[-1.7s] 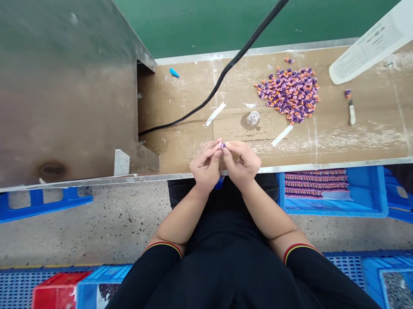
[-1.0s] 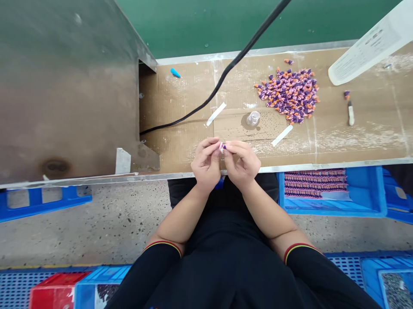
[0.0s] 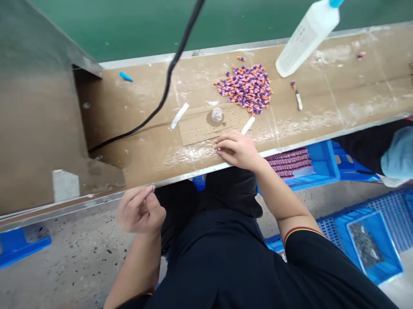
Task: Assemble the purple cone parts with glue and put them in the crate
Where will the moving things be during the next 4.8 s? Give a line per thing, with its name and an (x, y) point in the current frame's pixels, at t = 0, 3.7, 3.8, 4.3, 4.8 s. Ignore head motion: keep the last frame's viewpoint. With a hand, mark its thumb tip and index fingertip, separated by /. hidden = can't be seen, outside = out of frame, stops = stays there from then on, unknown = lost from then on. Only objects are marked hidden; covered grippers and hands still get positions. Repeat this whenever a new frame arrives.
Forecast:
purple and orange cone part: hidden (218, 82) (216, 98) (214, 106) (215, 107)
small pink disc: hidden (101, 210) (172, 182) (188, 145) (185, 143)
left hand: (151, 191)/(152, 187) (101, 203)/(114, 200) (167, 185)/(174, 186) (188, 142)/(190, 142) (189, 144)/(194, 143)
right hand: (216, 150)/(213, 150) (219, 86)/(216, 84) (215, 98)/(212, 96) (215, 107)/(211, 107) (215, 107)/(212, 107)

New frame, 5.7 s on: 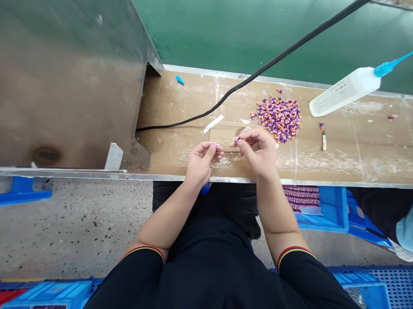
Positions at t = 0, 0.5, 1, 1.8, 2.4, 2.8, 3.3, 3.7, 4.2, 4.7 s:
purple and orange cone part: (236, 140) (225, 153) (221, 151) (222, 152) (224, 151) (225, 152) (225, 151) (224, 152) (235, 156) (239, 157)
small pink disc: (218, 147) (221, 149) (218, 148) (220, 149) (223, 149) (224, 150) (224, 150) (222, 151) (231, 156) (239, 159)
left hand: (217, 145)/(216, 146) (219, 151)/(218, 150) (216, 150)/(216, 150) (219, 152)/(218, 150) (222, 154)/(224, 152) (225, 155)/(226, 151) (225, 156)/(225, 151) (213, 149)/(218, 145) (209, 149)/(215, 148) (206, 150)/(213, 151)
right hand: (236, 140)/(238, 139) (226, 156)/(225, 156) (222, 154)/(220, 153) (223, 155)/(219, 153) (225, 154)/(222, 154) (226, 155)/(222, 153) (226, 155)/(222, 153) (227, 155)/(224, 153) (238, 156)/(234, 162) (247, 160)/(246, 153)

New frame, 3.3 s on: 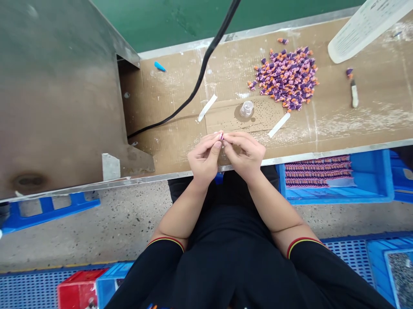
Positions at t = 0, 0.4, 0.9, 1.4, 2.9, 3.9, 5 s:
purple and orange cone part: (222, 136) (221, 138) (236, 139) (242, 140) (321, 151) hidden hidden
small pink disc: (220, 136) (218, 137) (231, 140) (242, 142) hidden hidden hidden
left hand: (222, 142)/(222, 137) (207, 137)/(213, 132) (202, 138)/(211, 136) (198, 141)/(208, 139) (210, 137)/(216, 137) (212, 137)/(217, 135) unknown
right hand: (225, 140)/(219, 140) (225, 140)/(221, 139) (240, 139)/(237, 146) (252, 141)/(249, 133) (319, 151)/(316, 148) (328, 181)/(333, 182) (327, 177)/(318, 173)

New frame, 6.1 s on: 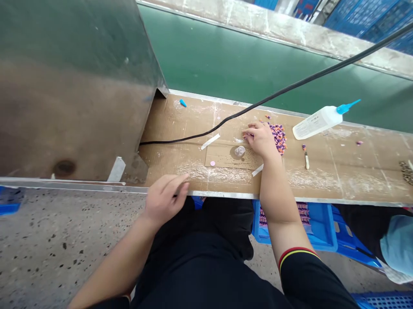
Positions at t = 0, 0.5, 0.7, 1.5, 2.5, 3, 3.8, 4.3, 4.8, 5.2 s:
small pink disc: (212, 163) (213, 165) (214, 165) (221, 169) (214, 163) (214, 164) (214, 165) (215, 165) (217, 165) (219, 166)
purple and orange cone part: hidden hidden (252, 128) (246, 145) (247, 143) (295, 154) (218, 168) (217, 168) (218, 168) (220, 166)
left hand: (190, 181)/(190, 171) (213, 163)/(216, 160) (212, 163)/(214, 166) (224, 166)/(223, 166) (216, 161)/(215, 161) (212, 163)/(213, 163) (213, 165)/(213, 165) (214, 167)/(214, 167) (218, 168)/(217, 168) (219, 170)/(220, 167)
right hand: (247, 132)/(242, 133) (248, 135)/(244, 131) (255, 132)/(248, 126) (248, 146)/(247, 149) (250, 144)/(247, 145) (283, 154)/(274, 144) (218, 170)/(217, 169) (218, 169)/(217, 169) (219, 169)/(218, 170) (222, 169)/(219, 168)

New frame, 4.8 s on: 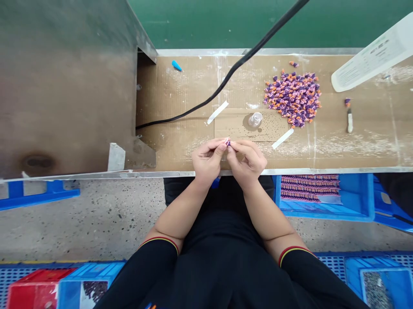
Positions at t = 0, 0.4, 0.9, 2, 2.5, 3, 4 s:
small pink disc: (226, 141) (229, 141) (231, 140) (228, 141) (232, 147) (238, 155) (233, 157)
purple and orange cone part: (228, 143) (231, 142) (233, 141) (230, 142) (235, 148) (242, 154) (235, 158)
left hand: (227, 144)/(227, 144) (230, 146)/(231, 142) (231, 148)/(231, 142) (225, 145)/(227, 140) (215, 144)/(221, 140) (228, 156)/(232, 152) (231, 158)/(236, 155)
right hand: (230, 145)/(228, 146) (233, 144)/(230, 143) (234, 144)/(232, 143) (232, 145)/(230, 143) (237, 149)/(235, 150) (243, 154)/(242, 155) (236, 161)/(233, 164)

